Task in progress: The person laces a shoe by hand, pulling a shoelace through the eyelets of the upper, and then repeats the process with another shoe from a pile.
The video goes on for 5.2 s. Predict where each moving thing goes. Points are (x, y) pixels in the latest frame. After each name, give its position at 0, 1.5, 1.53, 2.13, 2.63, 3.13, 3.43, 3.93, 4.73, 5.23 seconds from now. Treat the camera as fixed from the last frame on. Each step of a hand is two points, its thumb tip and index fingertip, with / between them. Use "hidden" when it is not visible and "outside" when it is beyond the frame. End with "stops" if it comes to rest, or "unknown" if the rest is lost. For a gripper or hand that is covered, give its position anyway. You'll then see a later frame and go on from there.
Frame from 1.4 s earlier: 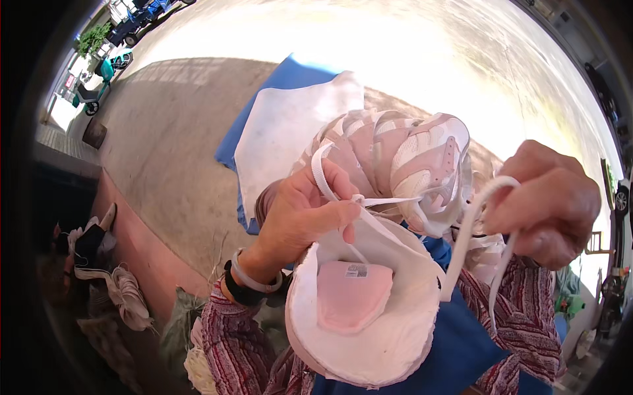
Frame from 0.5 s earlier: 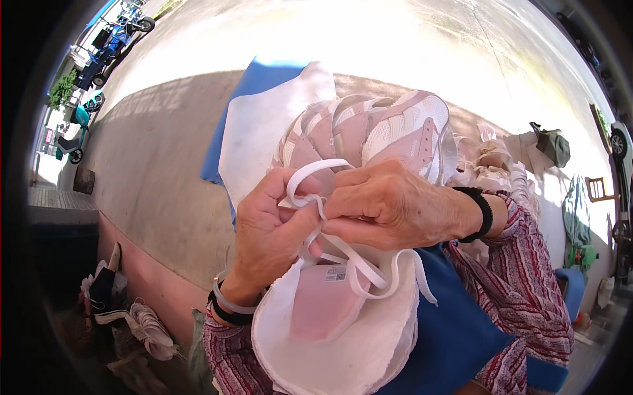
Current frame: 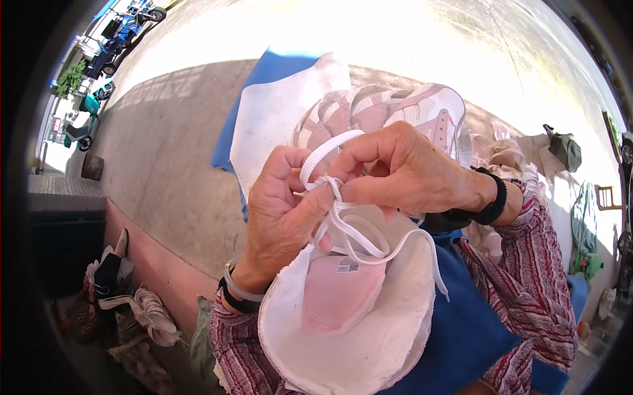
stack of pink and white shoe uppers: (351, 247) (336, 250) (338, 247) (337, 251) (351, 223) (353, 223) (353, 226) (361, 205) (384, 288) (396, 164)
white shoelace: (331, 190) (340, 196) (342, 203) (353, 208) (331, 191) (339, 184) (376, 174) (379, 161) (393, 165) (401, 168)
left hand: (328, 183)/(320, 170) (330, 214)/(336, 224) (331, 216)/(338, 226) (340, 228)/(343, 243) (311, 202)/(306, 191) (309, 190)/(327, 193) (262, 212)/(299, 221) (266, 200)/(289, 225) (390, 202)/(392, 229) (290, 151)/(314, 188)
right hand: (347, 192)/(337, 194) (370, 84)/(356, 88) (372, 82)/(358, 85) (333, 86)/(318, 92) (465, 91)/(463, 105) (452, 149)/(428, 149) (496, 128)/(471, 109) (475, 89)/(464, 55) (459, 199)/(451, 150) (430, 314)/(388, 256)

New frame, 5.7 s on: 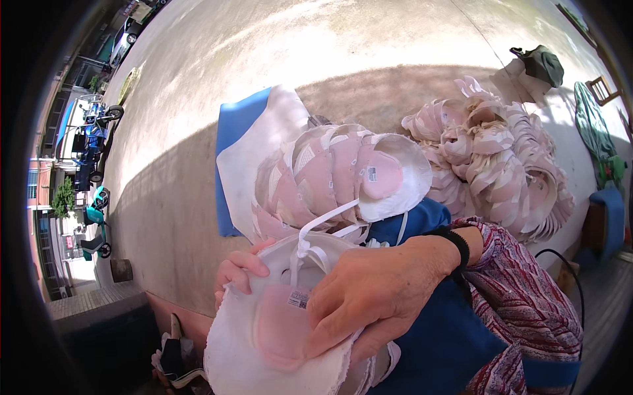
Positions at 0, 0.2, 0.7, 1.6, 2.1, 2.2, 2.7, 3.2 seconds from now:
stack of pink and white shoe uppers: (307, 237) (306, 251) (300, 265) (261, 260) (280, 257) (277, 274) (281, 270) (272, 266)
white shoelace: (302, 247) (289, 265) (283, 271) (280, 243) (279, 227) (290, 221) (310, 211) (301, 224)
left hand: (217, 276)/(248, 296) (202, 294)/(235, 310) (197, 277)/(229, 303) (173, 244)/(202, 284) (188, 247)/(224, 285) (203, 239)/(236, 279) (226, 245)/(259, 265) (298, 305)/(310, 301)
right hand: (353, 364)/(321, 353) (359, 202)/(367, 212) (290, 245)/(271, 222) (247, 244)/(252, 243) (297, 181)/(268, 168) (306, 190)/(272, 167) (404, 310)/(323, 287) (344, 318)/(289, 294)

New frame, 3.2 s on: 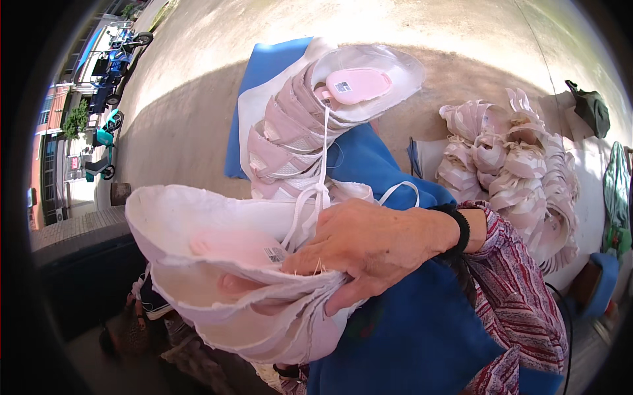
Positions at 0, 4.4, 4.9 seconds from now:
stack of pink and white shoe uppers: (277, 227) (305, 203) (258, 201)
white shoelace: (320, 190) (228, 224) (215, 225)
left hand: (291, 272)/(304, 269) (236, 232)/(237, 210) (185, 234)/(184, 202)

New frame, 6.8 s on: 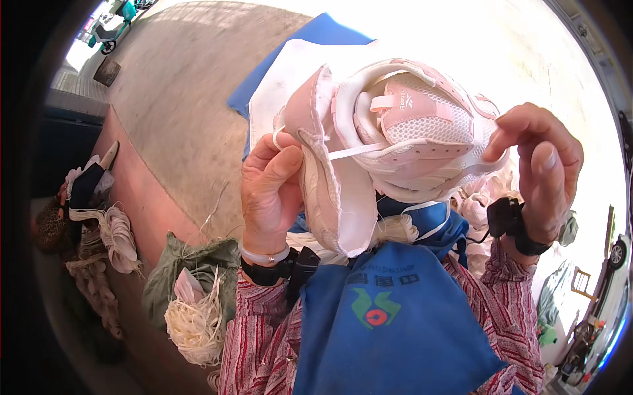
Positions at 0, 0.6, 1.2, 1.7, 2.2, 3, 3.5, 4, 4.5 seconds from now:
stack of pink and white shoe uppers: (386, 138) (356, 139) (365, 154) (397, 140) (417, 141) (411, 134) (397, 129) (415, 130) (410, 121)
white shoelace: (341, 153) (301, 170) (302, 205) hidden hidden hidden hidden (378, 195) (371, 195)
left hand: (286, 150)/(288, 139) (275, 162)/(294, 164) (292, 201)/(282, 185) (321, 213)/(320, 189) (322, 231)/(323, 192) (338, 192)/(312, 159) (331, 186)/(315, 128) (344, 164)/(311, 104) (338, 167)/(309, 91)
right hand: (524, 137)/(498, 103) (377, 76)/(368, 88) (440, 136)/(428, 155) (505, 162)/(491, 161) (478, 167)/(469, 141) (480, 154)/(459, 168) (455, 164)/(428, 166) (462, 148)/(456, 148) (465, 130)/(463, 118)

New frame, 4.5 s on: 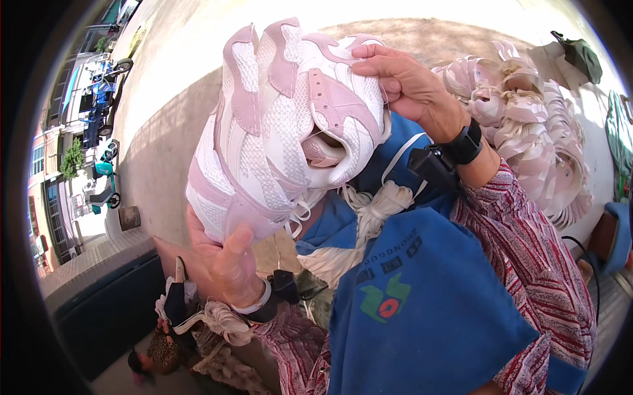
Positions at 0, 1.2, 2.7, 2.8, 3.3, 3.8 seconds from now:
stack of pink and white shoe uppers: (282, 128) (301, 131) (150, 178) (135, 202) (169, 255) (257, 236)
white shoelace: (297, 215) hidden (203, 220) (189, 240) hidden hidden
left hand: (243, 226)/(206, 183) (307, 222)/(265, 195) (142, 247)/(121, 225) (126, 273)/(111, 253) (170, 323)/(149, 303) (262, 300)/(234, 280)
right hand: (356, 68)/(351, 55) (397, 68)/(390, 67) (179, 51)/(175, 65) (148, 76)/(146, 90) (165, 162)/(159, 160) (266, 155)/(262, 160)

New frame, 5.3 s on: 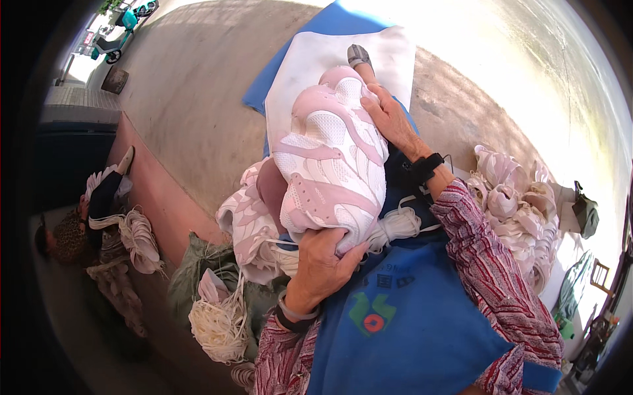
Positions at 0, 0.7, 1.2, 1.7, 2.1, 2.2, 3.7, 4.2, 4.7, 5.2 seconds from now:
stack of pink and white shoe uppers: (331, 163) (336, 160) (353, 158) (351, 159) (352, 153) (344, 153) (326, 160) (333, 163) (327, 152) (333, 159)
left hand: (365, 243)/(353, 230) (381, 235)/(385, 214) (351, 230)/(344, 217) (349, 165)/(322, 131) (357, 168)/(331, 129) (346, 129)/(322, 98) (300, 195)/(295, 195) (319, 195)/(311, 188) (329, 185)/(314, 153) (331, 189)/(329, 156)
right hand: (366, 100)/(373, 92) (346, 184)/(353, 123) (369, 156)/(380, 126) (381, 131)/(381, 123) (353, 98)/(356, 96) (334, 92)/(340, 88) (341, 190)/(315, 167) (353, 191)/(351, 154) (352, 160)/(345, 141) (362, 161)/(356, 139)

